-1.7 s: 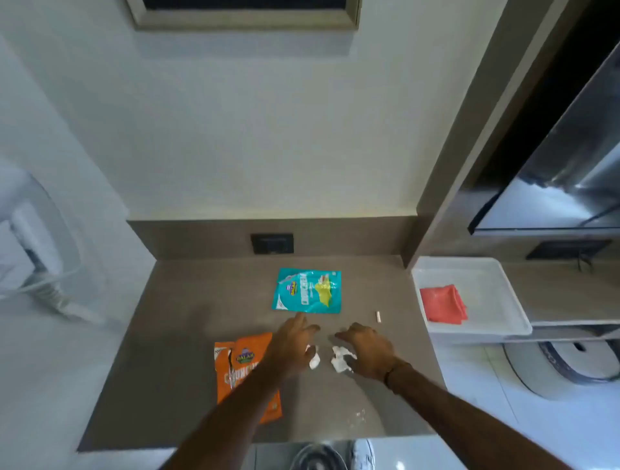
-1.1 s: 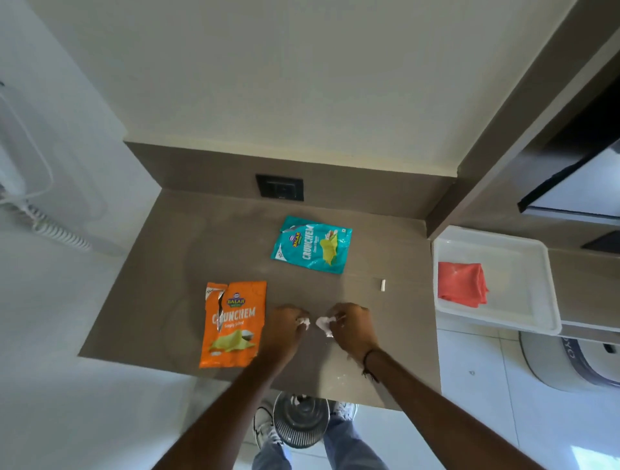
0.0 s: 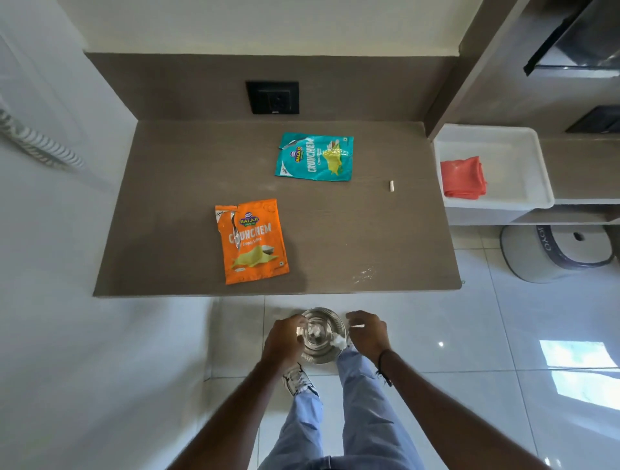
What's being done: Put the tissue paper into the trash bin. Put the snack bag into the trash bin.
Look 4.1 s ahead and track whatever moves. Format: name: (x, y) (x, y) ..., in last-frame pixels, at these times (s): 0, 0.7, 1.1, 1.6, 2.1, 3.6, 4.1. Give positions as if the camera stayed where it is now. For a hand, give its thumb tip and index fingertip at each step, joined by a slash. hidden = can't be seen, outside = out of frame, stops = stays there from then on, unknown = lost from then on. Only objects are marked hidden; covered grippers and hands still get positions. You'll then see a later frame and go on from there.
orange snack bag: (252, 241) (252, 241) (269, 217) (318, 165) (314, 179) (329, 339) (317, 326)
teal snack bag: (315, 157) (315, 157) (315, 157) (315, 157) (286, 150) (323, 320) (328, 315)
left hand: (298, 335)/(306, 319) (238, 260)/(226, 254) (267, 236)/(260, 238) (289, 225)/(274, 217) (299, 191)/(288, 195) (279, 255)/(268, 230) (281, 252)/(270, 227)
right hand: (359, 335)/(347, 323) (312, 254)/(306, 247) (291, 217)/(286, 207) (332, 153)/(327, 129) (335, 186)/(327, 179) (339, 338)/(336, 333) (336, 324)/(331, 322)

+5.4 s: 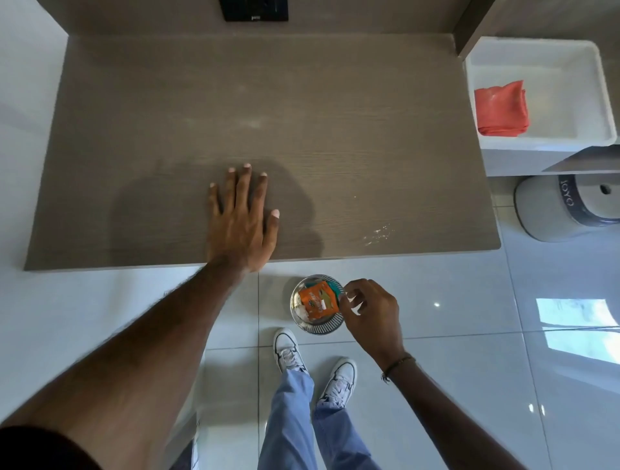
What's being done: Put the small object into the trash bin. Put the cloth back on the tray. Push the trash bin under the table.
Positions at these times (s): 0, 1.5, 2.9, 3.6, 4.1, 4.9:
folded red cloth: (501, 110) (493, 120) (432, 147) stops
round perforated metal trash bin: (318, 304) (318, 304) (318, 304) (318, 304) (326, 325) (335, 318)
left hand: (272, 209)/(256, 175) (488, 123)/(485, 86) (360, 268)/(368, 263) (303, 323)/(293, 323) (301, 331)/(294, 333) (313, 323)/(297, 330)
right hand: (346, 300)/(346, 295) (514, 104)/(518, 105) (392, 276)/(395, 273) (341, 313)/(350, 311) (356, 328)/(356, 327) (435, 210)/(435, 172)

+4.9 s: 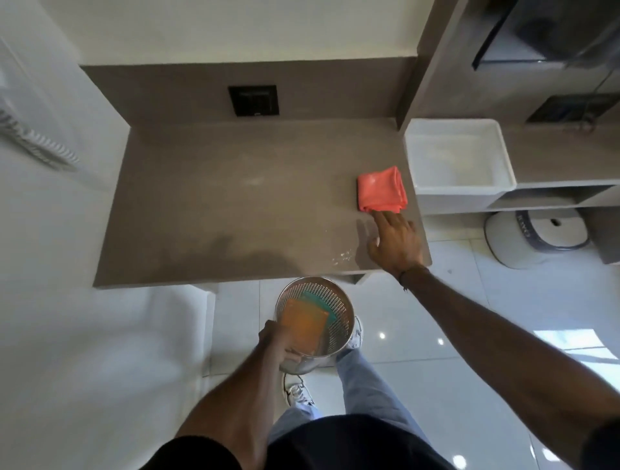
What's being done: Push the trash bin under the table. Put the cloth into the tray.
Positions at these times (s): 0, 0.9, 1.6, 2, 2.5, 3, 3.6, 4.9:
folded red cloth: (382, 191) (331, 239) (332, 255) (330, 247) (357, 235) (357, 235) (357, 235) (377, 214)
round perforated metal trash bin: (314, 322) (312, 312) (305, 317) (299, 317) (312, 311) (315, 318) (312, 323) (338, 292)
left hand: (297, 324)/(286, 332) (288, 315)/(279, 324) (283, 324)/(271, 327) (279, 329)/(267, 329) (285, 325)/(281, 320) (295, 321)/(291, 318) (295, 339)/(293, 331) (370, 209)/(374, 197)
right hand: (374, 239)/(374, 214) (339, 257)/(323, 237) (339, 266)/(334, 256) (341, 245)/(337, 240) (379, 282)/(382, 296) (339, 313)/(339, 306) (334, 325)/(334, 321) (398, 208)/(401, 197)

